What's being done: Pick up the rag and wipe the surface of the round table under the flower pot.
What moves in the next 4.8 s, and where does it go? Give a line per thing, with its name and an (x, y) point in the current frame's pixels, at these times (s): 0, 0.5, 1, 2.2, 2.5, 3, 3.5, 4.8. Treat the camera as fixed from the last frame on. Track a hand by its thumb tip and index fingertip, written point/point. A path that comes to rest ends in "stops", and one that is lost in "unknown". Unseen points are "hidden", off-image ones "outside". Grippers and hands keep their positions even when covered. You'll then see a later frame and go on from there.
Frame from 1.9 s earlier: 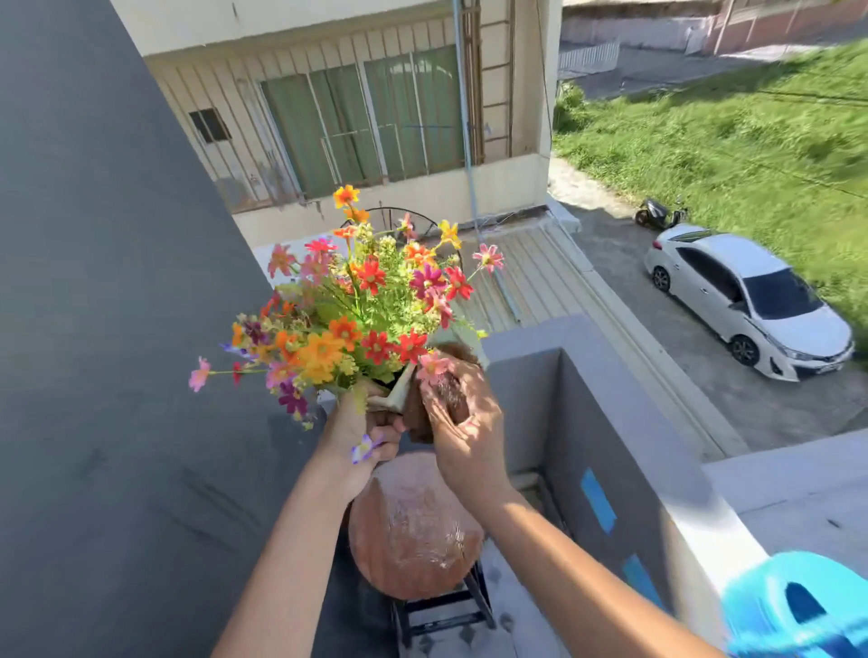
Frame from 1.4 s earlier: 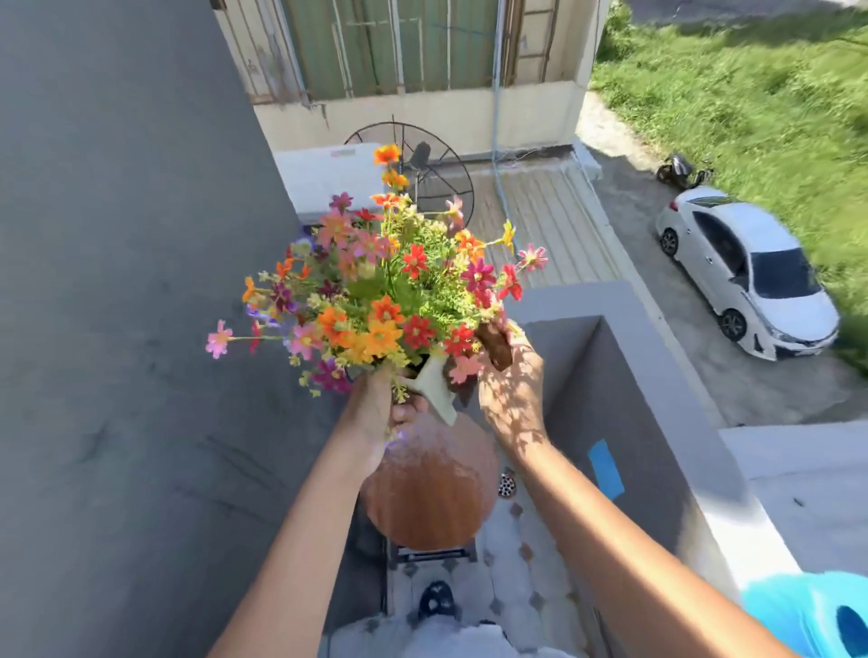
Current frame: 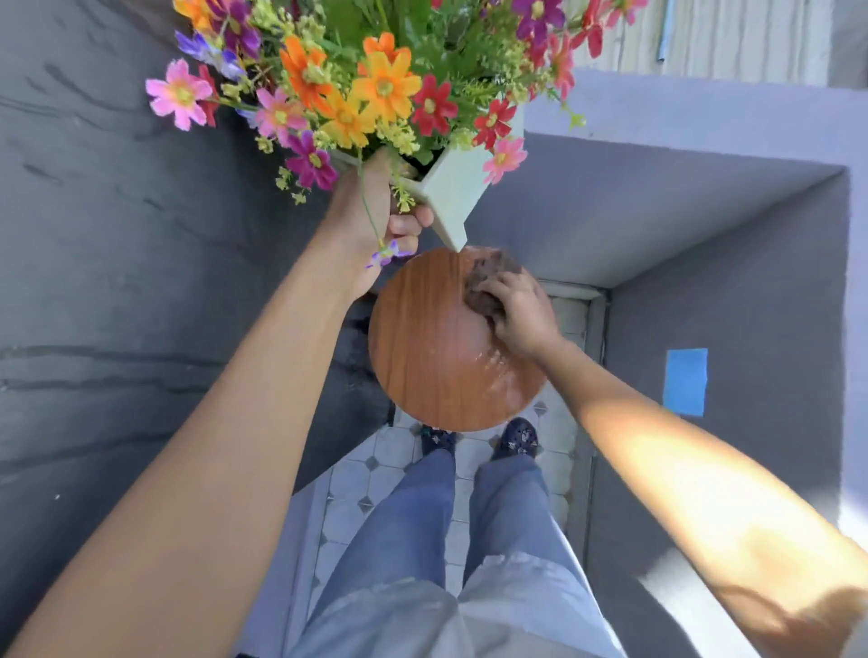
white pot of colorful flowers: (400, 95) (407, 68) (409, 66) (414, 89) (412, 89) (417, 102) (422, 110) (423, 80)
brown rag: (488, 281) (415, 349) (504, 255) (486, 288) (380, 361) (523, 302) (432, 398) (479, 409)
left hand: (398, 176)/(418, 192) (405, 150)/(424, 164) (406, 149)/(421, 163) (412, 172)/(432, 185) (414, 182)/(431, 194) (414, 199)/(430, 203) (423, 202)/(441, 211) (429, 176)/(444, 182)
right hand: (500, 311)/(482, 292) (432, 389)/(405, 381) (517, 277)/(501, 266) (471, 319)/(484, 285) (391, 389)/(376, 354) (522, 332)/(521, 302) (449, 428)/(432, 401) (486, 439)/(471, 417)

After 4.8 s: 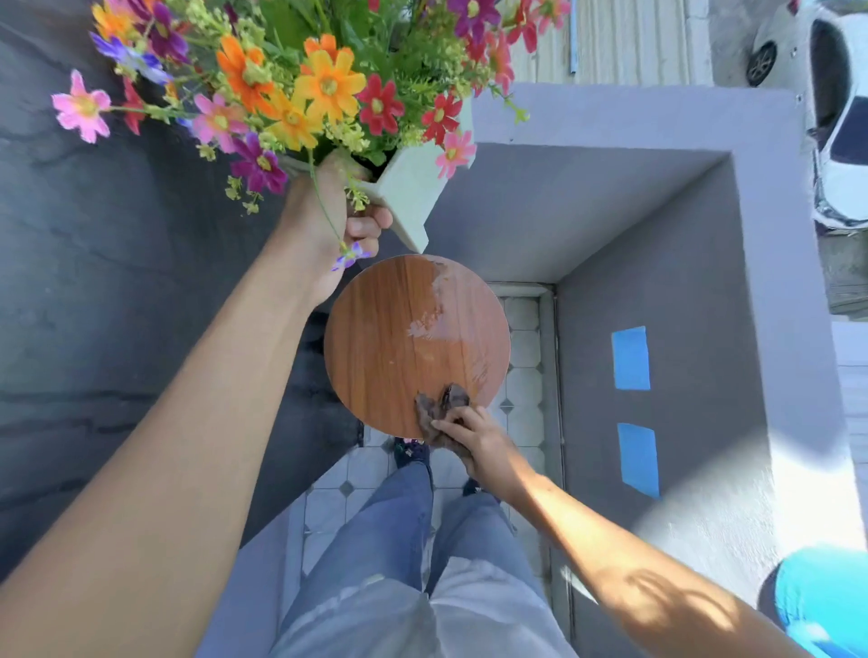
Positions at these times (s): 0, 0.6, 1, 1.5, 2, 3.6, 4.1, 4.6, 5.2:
white pot of colorful flowers: (336, 92) (342, 90) (336, 100) (330, 90) (326, 86) (328, 104) (336, 166) (391, 302) (417, 345)
brown rag: (442, 412) (465, 321) (452, 312) (488, 326) (448, 339) (339, 371) (400, 377) (524, 408) (571, 465)
left hand: (356, 185)/(372, 189) (354, 182)/(374, 192) (345, 187)/(359, 194) (339, 182)/(358, 188) (334, 162)/(350, 174) (322, 179)/(346, 195) (342, 268)/(364, 264) (413, 402)/(435, 398) (464, 419)/(476, 416)
right hand: (452, 441)/(435, 421) (501, 339)/(510, 318) (452, 347)/(453, 316) (495, 351)/(492, 325) (458, 363)/(449, 333) (353, 396)/(342, 369) (415, 409)/(400, 381) (537, 417)/(535, 406) (581, 472)/(574, 455)

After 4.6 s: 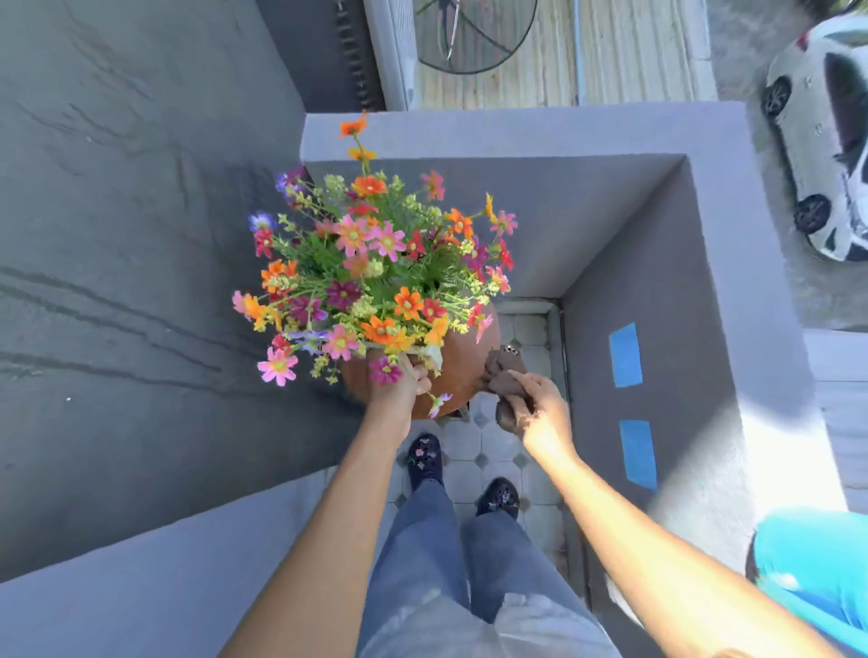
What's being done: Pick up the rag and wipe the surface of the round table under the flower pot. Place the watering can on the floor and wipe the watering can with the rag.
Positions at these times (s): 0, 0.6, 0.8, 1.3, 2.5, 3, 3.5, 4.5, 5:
white pot of colorful flowers: (380, 278) (403, 317) (406, 320) (402, 317) (402, 317) (402, 317) (402, 317) hidden hidden
brown rag: (507, 384) (549, 432) (548, 441) (730, 563) outside (724, 492) (560, 416) (524, 386) (511, 375)
blue watering can: (816, 570) (816, 570) (816, 570) (816, 570) (804, 534) (575, 422) (520, 383) (515, 393) (515, 393)
left hand: (401, 368)/(418, 360) (448, 388)/(456, 380) (449, 378)/(457, 379) (603, 451)/(608, 462) outside (634, 408)/(626, 445) (531, 375)/(530, 396) (516, 372)/(524, 381) (501, 371)/(502, 367)
right hand: (519, 391)/(519, 383) (559, 439)/(553, 425) (561, 454)/(555, 433) (753, 579)/(737, 540) outside (709, 501)/(724, 493) (565, 423)/(562, 413) (533, 386)/(532, 372) (544, 375)/(540, 363)

